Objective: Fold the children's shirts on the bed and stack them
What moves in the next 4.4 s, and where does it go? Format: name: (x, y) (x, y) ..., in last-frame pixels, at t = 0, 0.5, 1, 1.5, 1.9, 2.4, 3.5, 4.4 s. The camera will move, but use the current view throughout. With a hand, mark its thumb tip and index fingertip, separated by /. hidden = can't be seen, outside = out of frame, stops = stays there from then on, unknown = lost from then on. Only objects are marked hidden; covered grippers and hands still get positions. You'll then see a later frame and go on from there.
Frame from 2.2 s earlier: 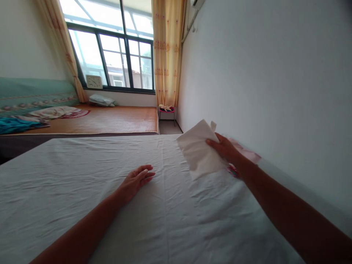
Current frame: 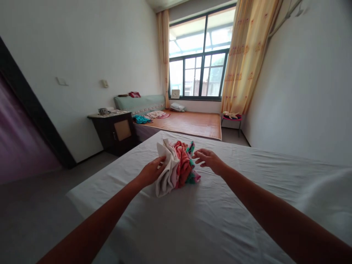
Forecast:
cream white shirt: (167, 167) (167, 170) (149, 143) (132, 161) stops
light pink shirt: (176, 166) (177, 163) (174, 163) (174, 163) (178, 163) (159, 153) (155, 160) (156, 162)
coral red printed shirt: (183, 163) (184, 154) (188, 156) (188, 156) (193, 175) (194, 158) (172, 152) (172, 152)
rust orange shirt: (187, 167) (182, 171) (189, 175) (189, 175) (189, 175) (189, 175) (187, 173) (191, 142)
green and pink striped shirt: (192, 165) (190, 163) (205, 141) (213, 175) stops
left hand: (167, 166)/(168, 159) (168, 160)/(168, 163) (131, 125)/(130, 123) (167, 160)/(169, 157) (175, 153)/(174, 154) (148, 125)/(147, 125) (149, 157)/(149, 157) (148, 157)/(148, 156)
right hand: (195, 152)/(195, 155) (183, 155)/(186, 157) (234, 102)/(231, 111) (199, 155)/(200, 156) (196, 155)/(196, 155) (204, 129)/(205, 130) (194, 169)/(197, 170) (191, 127)/(193, 127)

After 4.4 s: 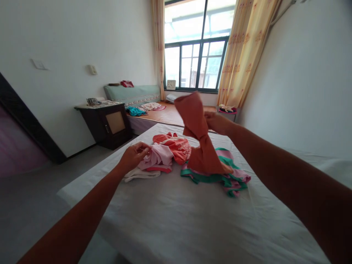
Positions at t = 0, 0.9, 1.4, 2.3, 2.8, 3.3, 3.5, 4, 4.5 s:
cream white shirt: (139, 175) (132, 169) (143, 150) (155, 150) (159, 150) (158, 149) (153, 146) (152, 156) (152, 156)
rust orange shirt: (199, 136) (189, 150) (179, 173) (179, 173) (179, 173) (167, 174) (159, 175) (176, 172) (200, 166)
green and pink striped shirt: (228, 175) (220, 110) (197, 148) (201, 145) (194, 150) (177, 144) (174, 147) (174, 152) (174, 152)
left hand: (149, 151)/(149, 150) (135, 155)/(133, 155) (154, 120)/(152, 121) unknown
right hand: (197, 120)/(198, 119) (231, 90)/(240, 88) (201, 144)/(204, 143) (204, 134)/(208, 134) (198, 142)/(199, 139) (179, 156)/(179, 136) (177, 163)/(173, 147) (229, 175)/(225, 177) (252, 191)/(244, 192)

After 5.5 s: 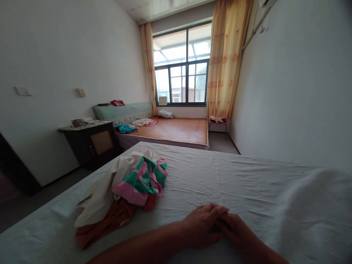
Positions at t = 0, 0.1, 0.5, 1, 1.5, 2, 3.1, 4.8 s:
green and pink striped shirt: (141, 180) (141, 180) (141, 180) (141, 180) (141, 180) (146, 177) (159, 179) (221, 184)
left hand: (220, 241)/(229, 212) (220, 242)/(229, 212) (219, 240)/(228, 211) (218, 239)/(226, 209) (216, 235)/(226, 208) (151, 182)/(155, 183) (163, 169)/(163, 168) (200, 197)/(203, 197)
right hand: (214, 224)/(210, 231) (214, 224)/(210, 230) (214, 222)/(208, 227) (214, 223)/(207, 225) (214, 223)/(207, 227) (216, 225)/(212, 228) (216, 224)/(211, 227) (252, 182)/(259, 171)

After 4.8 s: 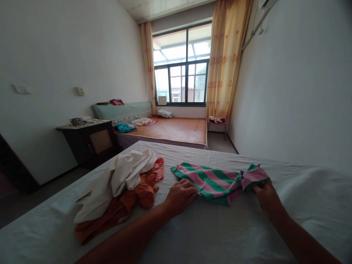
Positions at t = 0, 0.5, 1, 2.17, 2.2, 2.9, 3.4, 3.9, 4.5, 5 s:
green and pink striped shirt: (217, 182) (211, 190) (214, 189) (219, 207) (219, 208) (209, 213) (213, 206) (209, 197) stops
left hand: (197, 195)/(200, 195) (205, 213)/(205, 214) (203, 210)/(198, 213) (179, 243)/(188, 245) (178, 247)/(187, 249) (196, 201)/(201, 179) (181, 168)/(180, 171) (181, 166)/(177, 154) (189, 200)/(193, 187) (190, 197)/(194, 186)
right hand: (247, 180)/(254, 170) (238, 183)/(236, 182) (245, 185)/(242, 173) (259, 175)/(256, 179) (259, 175)/(257, 179) (242, 195)/(239, 191) (263, 186)/(254, 187) (257, 175)/(261, 159) (256, 184)/(253, 174) (268, 179)/(271, 171)

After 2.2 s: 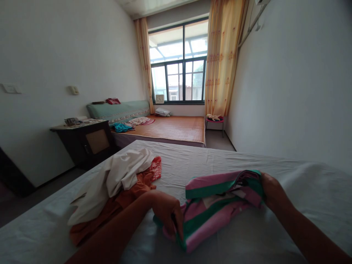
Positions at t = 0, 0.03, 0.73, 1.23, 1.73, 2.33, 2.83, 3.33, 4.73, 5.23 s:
green and pink striped shirt: (215, 204) (215, 205) (205, 210) (208, 204) (205, 195) (203, 194) (205, 195) (208, 194) (220, 217) (213, 218)
left hand: (174, 242)/(183, 244) (173, 246)/(183, 247) (193, 199)/(197, 177) (177, 166)/(177, 170) (177, 164)/(173, 152) (186, 198)/(189, 185) (187, 196)/(191, 184) (200, 236)/(205, 226) outside/(222, 256) (185, 197)/(186, 198)
right hand: (254, 171)/(252, 175) (255, 172)/(252, 175) (238, 191)/(235, 187) (258, 182)/(249, 183) (253, 171)/(256, 155) (252, 180)/(249, 171) (263, 175)/(266, 167) (242, 203)/(233, 192) (232, 196)/(228, 183) outside/(247, 263)

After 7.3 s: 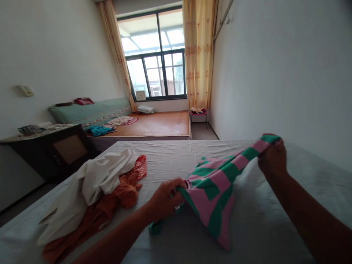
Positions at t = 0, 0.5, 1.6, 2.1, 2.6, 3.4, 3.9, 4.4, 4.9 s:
green and pink striped shirt: (215, 187) (209, 187) (212, 201) (209, 192) (205, 120) (207, 205) (206, 200) (198, 199) (196, 197)
left hand: (182, 194)/(185, 196) (165, 169)/(167, 168) (171, 185)/(176, 185) (170, 162)/(167, 164) (148, 98)/(152, 95) (154, 210)/(161, 206) (170, 161)/(171, 156) (171, 160)/(174, 155) (168, 161)/(173, 158)

